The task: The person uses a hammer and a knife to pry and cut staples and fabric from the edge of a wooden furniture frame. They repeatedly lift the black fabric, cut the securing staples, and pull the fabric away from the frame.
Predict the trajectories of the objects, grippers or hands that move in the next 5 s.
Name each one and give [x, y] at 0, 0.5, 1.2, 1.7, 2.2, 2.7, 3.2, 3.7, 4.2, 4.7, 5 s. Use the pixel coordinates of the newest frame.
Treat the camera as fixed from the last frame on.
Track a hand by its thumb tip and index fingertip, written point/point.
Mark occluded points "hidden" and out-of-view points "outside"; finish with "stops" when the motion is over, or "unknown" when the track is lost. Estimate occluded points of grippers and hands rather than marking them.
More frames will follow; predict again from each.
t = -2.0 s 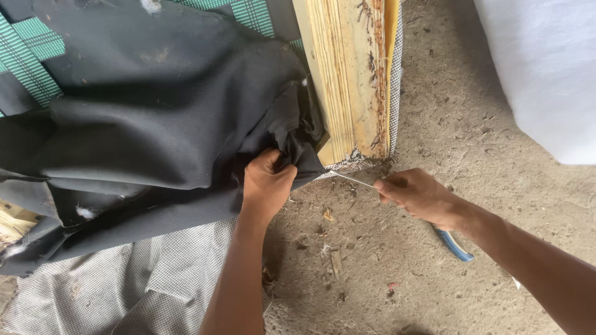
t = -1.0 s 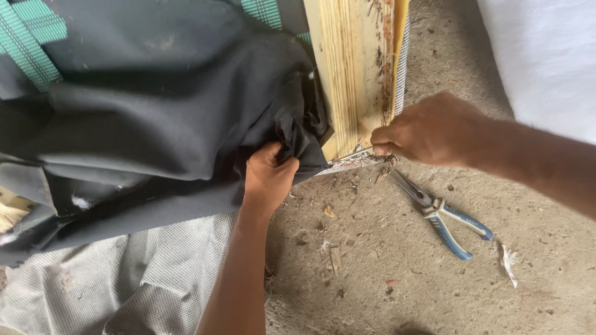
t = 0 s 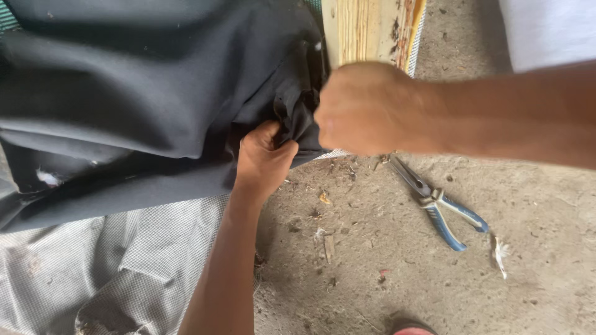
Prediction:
black fabric sheet: [163, 100] [154, 109] [146, 101] [142, 102] [141, 100] [141, 103] [144, 106] [147, 102] [156, 104] [155, 99] [155, 95]
blue-handled needle-nose pliers: [433, 198] [433, 198] [433, 198] [433, 198] [433, 198] [433, 198] [433, 198] [433, 198] [433, 198] [419, 179] [404, 137]
thin screwdriver with white stub handle: [339, 134] [328, 144] [321, 137] [299, 144] [320, 147] [340, 150] [357, 187] [457, 205] [506, 182] stops
left hand: [289, 146]/[287, 151] [288, 145]/[287, 149] [289, 144]/[285, 149] [284, 142]/[281, 146] [285, 142]/[283, 148] [284, 139]/[282, 143] [281, 141]/[278, 147] [287, 128]/[280, 139] [291, 122]/[288, 135] [291, 119]/[290, 135] [294, 116]/[289, 139]
right hand: [366, 109]/[387, 108] [367, 97]/[383, 100] [343, 118]/[353, 98] [345, 104]/[364, 88] [348, 102]/[377, 91] [358, 143]/[383, 148] [358, 174]/[378, 205] [466, 196]/[459, 197] [432, 228]/[447, 187] [430, 195]/[439, 194] [440, 142]/[427, 139]

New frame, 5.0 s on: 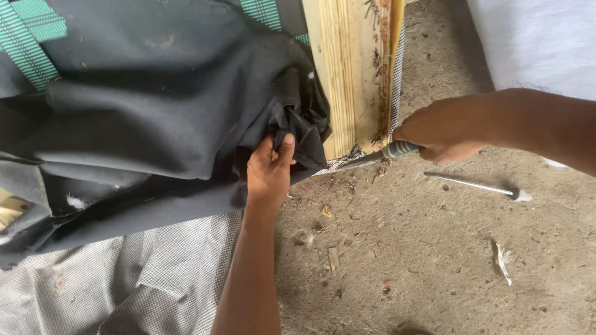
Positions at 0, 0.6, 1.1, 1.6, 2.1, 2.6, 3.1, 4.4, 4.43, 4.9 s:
black fabric sheet: [170, 121] [172, 124] [173, 126] [172, 128] [173, 127] [174, 125] [174, 124] [160, 145] [161, 144] [146, 132]
blue-handled needle-nose pliers: [395, 150] [377, 155] [384, 178] [383, 159] [380, 165] [379, 171] [377, 162] [418, 244] stops
left hand: [294, 135]/[290, 155] [294, 137]/[291, 155] [296, 138]/[291, 158] [297, 139]/[292, 159] [298, 138]/[292, 159] [298, 138]/[291, 158] [298, 139]/[292, 161] [248, 143]/[232, 144] [251, 143]/[234, 144] [216, 235]/[207, 182]
right hand: [429, 153]/[417, 151] [397, 167]/[406, 159] [380, 188]/[387, 202] [381, 165]/[367, 131] [396, 181]/[398, 166] [390, 190]/[396, 176] [394, 172]/[387, 157] [375, 225]/[355, 191] [364, 219]/[344, 187] [261, 139]/[274, 139]

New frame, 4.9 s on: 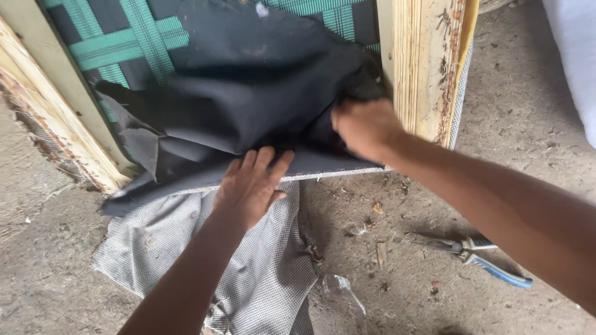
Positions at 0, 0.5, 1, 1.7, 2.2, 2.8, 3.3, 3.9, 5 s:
black fabric sheet: [247, 107] [253, 108] [249, 98] [240, 105] [239, 104] [242, 101] [250, 105] [250, 105] [234, 96]
blue-handled needle-nose pliers: [465, 249] [465, 249] [465, 249] [465, 249] [465, 249] [465, 249] [465, 249] [465, 249] [446, 190]
thin screwdriver with white stub handle: [550, 205] [550, 205] [550, 205] [550, 205] [550, 205] [550, 205] [547, 201] [365, 201] [278, 130]
left hand: [286, 195]/[287, 150] [289, 147]/[282, 137] [280, 160]/[279, 154] [353, 167]/[372, 148] [395, 161]/[382, 138] [367, 157]/[375, 135] [352, 139]/[343, 110] [351, 208]/[352, 213] [280, 145]/[273, 141]
right hand: [335, 124]/[346, 127] [323, 173]/[320, 156] [320, 150]/[314, 144] [404, 148]/[384, 139] [422, 198]/[424, 201] [529, 234]/[532, 201] [555, 210]/[550, 209] [438, 232]/[440, 212] [456, 212]/[460, 204]

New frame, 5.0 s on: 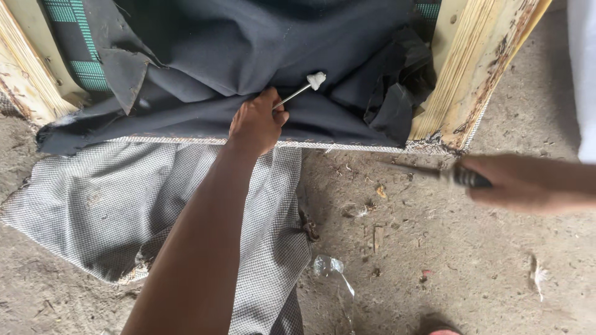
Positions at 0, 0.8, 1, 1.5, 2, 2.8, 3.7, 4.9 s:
blue-handled needle-nose pliers: [456, 176] [416, 153] [412, 163] [412, 138] [404, 141] [414, 133] [405, 129] [417, 132]
right hand: [469, 198]/[471, 191] [410, 165]/[433, 181] [408, 165]/[415, 193] [426, 135]/[420, 121] [431, 155]/[432, 156] [422, 146]/[453, 135] [421, 145]/[436, 142] [418, 138]/[427, 113]

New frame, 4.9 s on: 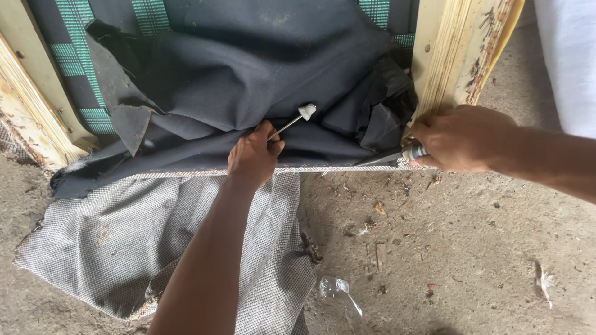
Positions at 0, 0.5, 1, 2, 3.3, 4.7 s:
right hand: [412, 160]/[420, 134] [424, 166]/[428, 156] [431, 179]/[435, 173] [418, 176]/[420, 146] [409, 165]/[413, 152] [430, 172]/[436, 172]

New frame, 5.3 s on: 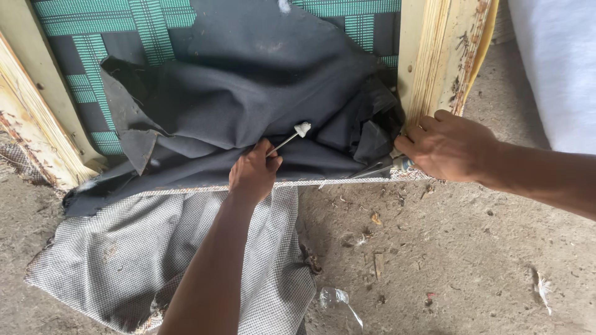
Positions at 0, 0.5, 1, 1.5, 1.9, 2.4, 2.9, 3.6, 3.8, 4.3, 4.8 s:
black fabric sheet: [240, 107] [240, 103] [239, 106] [241, 101] [261, 99] [289, 98] [278, 104] [251, 122] [240, 127] [223, 111] [240, 105]
blue-handled needle-nose pliers: [400, 163] [403, 169] [407, 193] [436, 251] [414, 253] [376, 258] [334, 264] [176, 162] [192, 154] [218, 161] [223, 149]
thin screwdriver with white stub handle: [280, 145] [281, 143] [281, 142] [283, 140] [202, 174] [131, 165] [100, 136] [26, 218] [103, 193] [104, 167] [118, 194]
left hand: [281, 157]/[274, 159] [281, 154]/[273, 155] [279, 154]/[272, 155] [284, 157]/[273, 151] [195, 187]/[186, 185] [122, 171]/[125, 170] [101, 143]/[108, 137] [16, 226]/[60, 210] [106, 192]/[108, 183] [99, 164]/[110, 157] [119, 175]/[134, 176]
right hand: [414, 160]/[396, 137] [406, 186]/[396, 171] [404, 196]/[388, 204] [443, 277]/[441, 264] [423, 274]/[419, 262] unknown

